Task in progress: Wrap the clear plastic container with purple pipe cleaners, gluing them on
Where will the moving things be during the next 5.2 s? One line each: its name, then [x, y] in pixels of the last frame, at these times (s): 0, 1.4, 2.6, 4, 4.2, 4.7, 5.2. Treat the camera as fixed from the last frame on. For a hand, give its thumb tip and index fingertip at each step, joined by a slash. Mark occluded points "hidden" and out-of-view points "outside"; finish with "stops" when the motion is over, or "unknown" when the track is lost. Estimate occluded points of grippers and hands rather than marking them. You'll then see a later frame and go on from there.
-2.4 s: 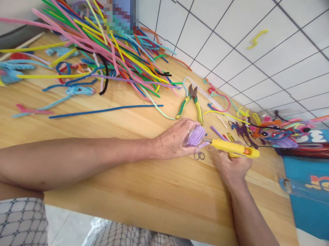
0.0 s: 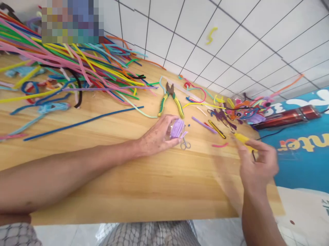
right hand: [239, 146]/[248, 143] [186, 136]/[184, 128] [182, 139]/[182, 129] [177, 140]/[181, 127] stops

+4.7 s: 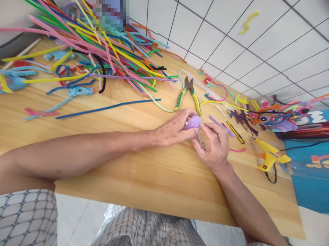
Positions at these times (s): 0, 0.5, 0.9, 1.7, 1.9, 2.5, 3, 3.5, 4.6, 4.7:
left hand: [199, 131]/[197, 120] [198, 131]/[197, 120] [199, 126]/[195, 116] [198, 124]/[195, 117] [199, 124]/[196, 117] [199, 125]/[195, 118] [199, 124]/[195, 118] [199, 130]/[195, 120] [199, 133]/[195, 121] [199, 133]/[194, 122]
right hand: [193, 137]/[201, 123] [192, 137]/[201, 123] [194, 137]/[209, 123] [195, 137]/[198, 130] [196, 137]/[195, 132] [196, 138]/[193, 133] [196, 138]/[192, 132] [194, 139]/[191, 137] [193, 140]/[190, 140] [192, 140]/[189, 140]

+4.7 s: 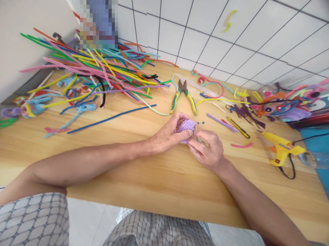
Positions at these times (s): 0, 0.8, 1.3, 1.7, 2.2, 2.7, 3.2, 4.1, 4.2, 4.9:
left hand: [193, 132]/[189, 121] [193, 132]/[191, 123] [191, 129]/[190, 118] [192, 128]/[189, 116] [193, 126]/[190, 119] [192, 124]/[190, 117] [193, 125]/[190, 119] [192, 123]/[191, 121] [191, 122]/[191, 121] [190, 129]/[190, 121]

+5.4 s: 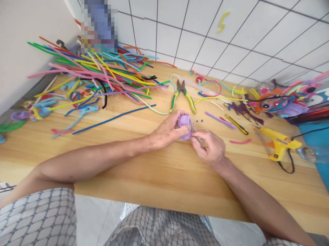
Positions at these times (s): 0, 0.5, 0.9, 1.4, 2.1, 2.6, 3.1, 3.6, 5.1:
left hand: [189, 128]/[189, 118] [189, 130]/[189, 119] [189, 130]/[188, 118] [190, 129]/[190, 120] [190, 130]/[190, 120] [190, 130]/[189, 120] [190, 130]/[189, 120] [189, 129]/[188, 119] [194, 122]/[192, 126]

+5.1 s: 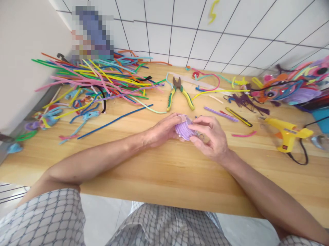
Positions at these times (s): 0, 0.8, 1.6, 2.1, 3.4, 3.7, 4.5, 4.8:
clear plastic container wrapped in purple pipe cleaners: [185, 128] [185, 134] [184, 128] [185, 127] [184, 123] stops
left hand: [189, 118]/[189, 123] [189, 121]/[191, 129] [187, 127]/[188, 121] [187, 133]/[188, 118] [182, 132]/[188, 112] [184, 132]/[188, 110] [183, 133]/[191, 111] [183, 131]/[188, 112]
right hand: [193, 135]/[187, 127] [193, 137]/[185, 127] [190, 137]/[187, 126] [188, 137]/[190, 124] [195, 126]/[194, 119] [193, 127]/[193, 120] [191, 132]/[195, 115] [189, 131]/[192, 115]

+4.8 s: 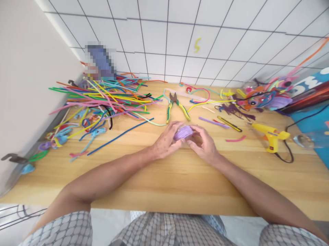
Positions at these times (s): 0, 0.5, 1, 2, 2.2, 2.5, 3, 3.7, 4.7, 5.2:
left hand: [181, 140]/[184, 124] [186, 141]/[180, 124] [185, 139]/[181, 126] [184, 134]/[180, 120] [186, 135]/[181, 122] [189, 139]/[185, 124] [188, 139]/[185, 122] [191, 140]/[185, 124] [192, 142]/[189, 125] [192, 145]/[191, 127]
right hand: [187, 140]/[188, 126] [179, 142]/[183, 126] [179, 142]/[183, 126] [191, 135]/[191, 130] [192, 134]/[193, 130] [193, 138]/[193, 132] [192, 137]/[192, 132] [191, 139]/[192, 131] [193, 135]/[193, 130] [192, 137]/[194, 130]

